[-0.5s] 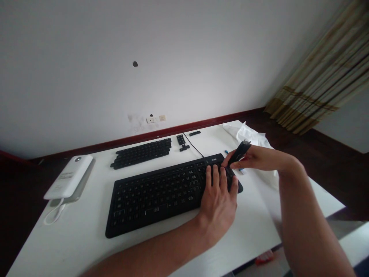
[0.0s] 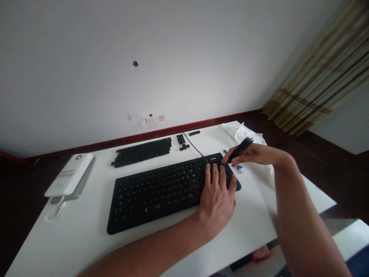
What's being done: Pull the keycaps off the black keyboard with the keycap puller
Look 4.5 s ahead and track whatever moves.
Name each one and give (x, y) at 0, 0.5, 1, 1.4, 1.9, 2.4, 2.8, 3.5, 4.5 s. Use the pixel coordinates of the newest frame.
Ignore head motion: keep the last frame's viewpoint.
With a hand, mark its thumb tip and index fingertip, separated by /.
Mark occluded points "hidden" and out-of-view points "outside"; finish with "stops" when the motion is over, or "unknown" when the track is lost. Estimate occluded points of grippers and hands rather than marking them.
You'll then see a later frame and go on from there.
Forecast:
black keycap puller: (239, 149) (238, 147) (238, 148) (236, 135) (235, 132) (237, 130) (204, 146) (172, 150) (172, 147)
small black keycap: hidden hidden hidden hidden hidden hidden hidden (204, 157) (193, 140)
left hand: (235, 193)/(233, 174) (236, 194)/(233, 174) (236, 194)/(234, 175) (226, 176)/(224, 161) (222, 169)/(220, 166) (226, 166)/(222, 147) (205, 157)/(205, 141) (175, 156)/(178, 153) (174, 154)/(178, 152)
right hand: (233, 163)/(225, 163) (233, 159)/(224, 159) (234, 159)/(224, 159) (227, 142)/(221, 143) (223, 135)/(220, 136) (225, 131)/(223, 133) (198, 157)/(197, 149) (207, 157)/(206, 156) (194, 141)/(196, 141)

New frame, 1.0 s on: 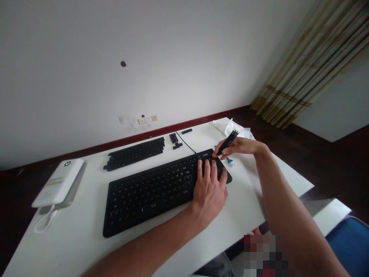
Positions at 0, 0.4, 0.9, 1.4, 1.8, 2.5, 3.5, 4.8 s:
black keycap puller: (227, 142) (225, 131) (224, 128) (226, 126) (195, 143) (165, 149) stops
small black keycap: hidden hidden hidden hidden hidden (192, 155) (183, 138) (174, 135)
left hand: (227, 186)/(225, 168) (218, 170)/(215, 156) (214, 163)/(212, 161) (217, 160)/(213, 142) (197, 154)/(196, 138) (168, 154)/(171, 152) stops
right hand: (224, 153)/(216, 154) (217, 138)/(212, 139) (213, 131)/(210, 132) (215, 127)/(213, 129) (190, 153)/(189, 146) (199, 153)/(198, 152) (187, 139)/(189, 139) (199, 144)/(200, 145)

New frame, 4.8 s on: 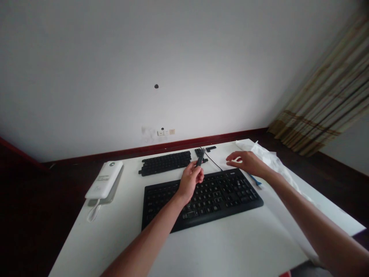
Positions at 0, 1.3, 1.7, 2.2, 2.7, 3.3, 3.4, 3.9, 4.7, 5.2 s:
small black keycap: (227, 162) (220, 157) (215, 153) (212, 151) stops
small black keycap: hidden hidden hidden hidden hidden hidden hidden (232, 161) (221, 155) (215, 151)
right hand: (227, 162)/(227, 162) (222, 159)/(224, 159) (216, 155)/(218, 155) (213, 152)/(214, 153) (212, 152)/(214, 153) (245, 177)/(241, 173) (245, 184)/(240, 178) (233, 163)/(230, 162) (222, 157)/(222, 156) (216, 152)/(217, 152)

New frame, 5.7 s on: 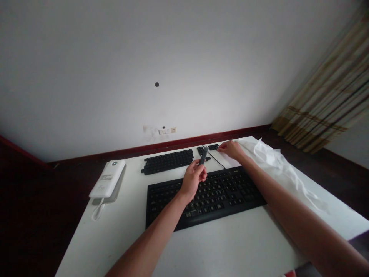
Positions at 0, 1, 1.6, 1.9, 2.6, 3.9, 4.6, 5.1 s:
black keycap puller: (203, 158) (208, 158) (227, 166) (263, 164) (281, 166) (264, 165) (272, 167) (270, 169)
left hand: (207, 164)/(207, 162) (212, 167)/(210, 159) (226, 184)/(218, 171) (223, 183)/(223, 176) (269, 200)/(255, 173) (263, 202)/(264, 186) (268, 206)/(266, 185) (266, 205)/(265, 185)
right hand: (219, 149)/(219, 150) (222, 168)/(216, 164) (223, 169)/(222, 169) (259, 165)/(255, 162) (272, 166)/(271, 164) (253, 174)/(250, 171) (260, 177)/(253, 172) (261, 181)/(252, 176)

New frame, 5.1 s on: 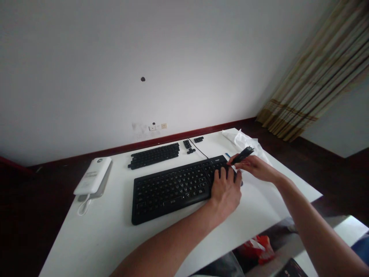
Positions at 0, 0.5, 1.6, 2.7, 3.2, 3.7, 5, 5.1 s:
black keycap puller: (242, 155) (245, 156) (245, 150) (205, 147) (203, 147) (199, 146) (195, 145) (195, 145)
long black keycap: hidden hidden hidden (228, 161) (215, 146) (213, 145) (204, 141) (204, 141)
left hand: (239, 186)/(239, 170) (240, 186)/(239, 170) (230, 168)/(227, 152) (206, 154)/(208, 151) (205, 154)/(207, 151) (203, 152)/(204, 150) (202, 152)/(201, 149) (202, 152)/(201, 150)
right hand: (234, 166)/(229, 163) (238, 165)/(231, 163) (237, 160)/(231, 156) (228, 163)/(227, 164) (215, 146)/(214, 146) (215, 146)/(217, 145) (207, 143)/(207, 143) (207, 143)/(207, 143)

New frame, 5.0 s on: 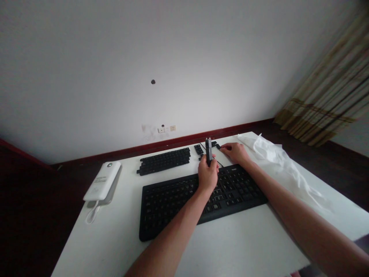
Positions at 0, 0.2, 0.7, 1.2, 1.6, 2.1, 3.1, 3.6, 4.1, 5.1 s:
black keycap puller: (209, 152) (209, 151) (209, 151) (209, 151) (206, 150) (220, 150) (242, 135) (242, 138) (260, 145) (257, 165)
left hand: (217, 160)/(216, 157) (217, 160)/(216, 157) (217, 160)/(216, 157) (217, 160)/(216, 157) (216, 153)/(215, 155) (226, 158)/(222, 159) (260, 211)/(249, 187) (259, 209)/(250, 186) (257, 207)/(249, 185) (255, 204)/(247, 183)
right hand: (222, 148)/(221, 149) (221, 148)/(221, 148) (221, 148)/(220, 148) (221, 147)/(221, 148) (224, 144)/(224, 145) (220, 153)/(219, 155) (237, 134)/(236, 142) (234, 136)/(234, 145) (250, 146)/(256, 145) (239, 166)/(242, 173)

